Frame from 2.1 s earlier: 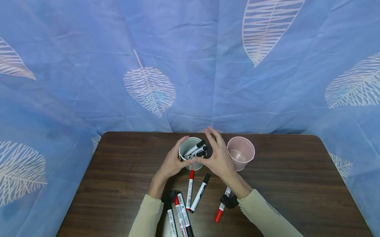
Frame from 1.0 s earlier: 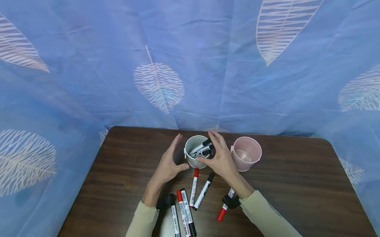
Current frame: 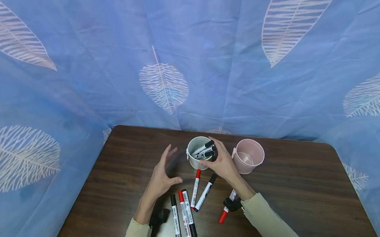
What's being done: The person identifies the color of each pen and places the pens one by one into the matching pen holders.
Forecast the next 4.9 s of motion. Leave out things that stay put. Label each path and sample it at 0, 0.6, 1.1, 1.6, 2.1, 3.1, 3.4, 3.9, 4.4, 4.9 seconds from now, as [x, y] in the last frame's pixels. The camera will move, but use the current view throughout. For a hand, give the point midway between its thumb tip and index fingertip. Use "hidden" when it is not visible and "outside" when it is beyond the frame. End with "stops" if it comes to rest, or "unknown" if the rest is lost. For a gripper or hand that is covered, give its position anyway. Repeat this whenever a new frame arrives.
white marker with black cap: [176, 217] [176, 217] [176, 217] [176, 217] [176, 217] [176, 217] [167, 210] [166, 205] [167, 197] [168, 191]
left hand: [181, 162] [180, 168] [178, 182] [179, 191] [180, 195] [180, 204] [176, 201] [175, 195] [174, 185] [173, 179]

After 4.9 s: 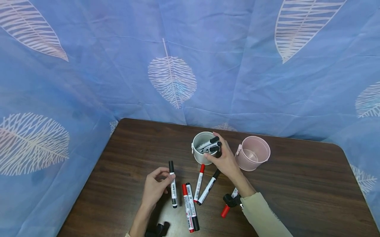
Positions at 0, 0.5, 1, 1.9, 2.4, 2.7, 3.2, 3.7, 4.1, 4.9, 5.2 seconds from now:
white marker with black cap: [173, 184] [178, 167] [176, 161] [177, 148] [181, 137] [182, 136] [185, 132] [189, 130] [194, 129] [206, 142] [206, 142]
left hand: [178, 174] [180, 160] [176, 154] [176, 143] [180, 132] [182, 130] [185, 127] [190, 125] [196, 125] [188, 132] [187, 139]

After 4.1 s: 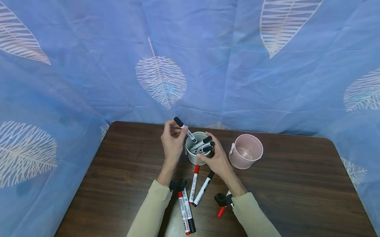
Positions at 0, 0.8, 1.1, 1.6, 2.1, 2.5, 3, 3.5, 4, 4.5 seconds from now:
white marker with black cap: [186, 130] [199, 142] stops
left hand: [187, 125] [180, 132] [179, 140] [177, 149] [184, 165] [188, 170] [190, 187] [191, 189] stops

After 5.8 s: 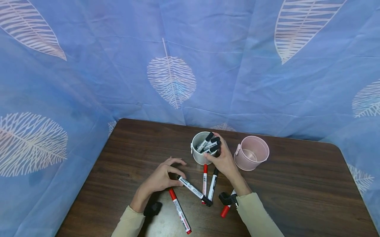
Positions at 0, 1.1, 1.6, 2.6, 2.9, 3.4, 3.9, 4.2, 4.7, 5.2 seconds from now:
white marker with black cap: [195, 190] [189, 173] [187, 159] [183, 145] [182, 141] [183, 138] [188, 138] [189, 137] [195, 138] [199, 145]
left hand: [189, 182] [180, 169] [178, 157] [174, 145] [174, 141] [176, 139] [183, 137] [185, 136] [192, 132] [190, 134]

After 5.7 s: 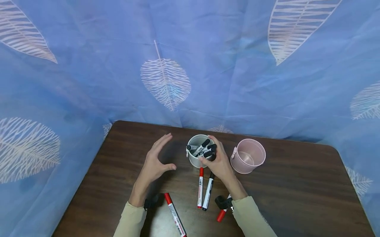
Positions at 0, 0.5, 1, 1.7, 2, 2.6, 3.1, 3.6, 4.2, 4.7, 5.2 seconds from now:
left hand: [178, 150] [172, 174] [173, 187] [175, 189] [176, 194] [176, 192] [177, 193] [183, 192] [187, 192] [183, 197] [181, 200]
right hand: [208, 146] [208, 147] [208, 147] [207, 148] [208, 147] [212, 152] [215, 161] [217, 162] [218, 164] [221, 174] [230, 175]

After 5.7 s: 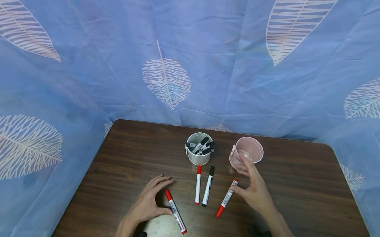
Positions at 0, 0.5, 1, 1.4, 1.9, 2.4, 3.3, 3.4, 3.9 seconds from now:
white marker with red cap: [176, 212] [176, 212] [176, 212] [177, 212] [179, 205] [178, 192] [179, 182] [179, 181] [183, 178]
left hand: [177, 197] [178, 196] [177, 198] [176, 202] [175, 201] [173, 193] [173, 184] [173, 183] [176, 179]
right hand: [239, 172] [254, 168] [260, 164] [262, 159] [262, 156] [260, 154] stops

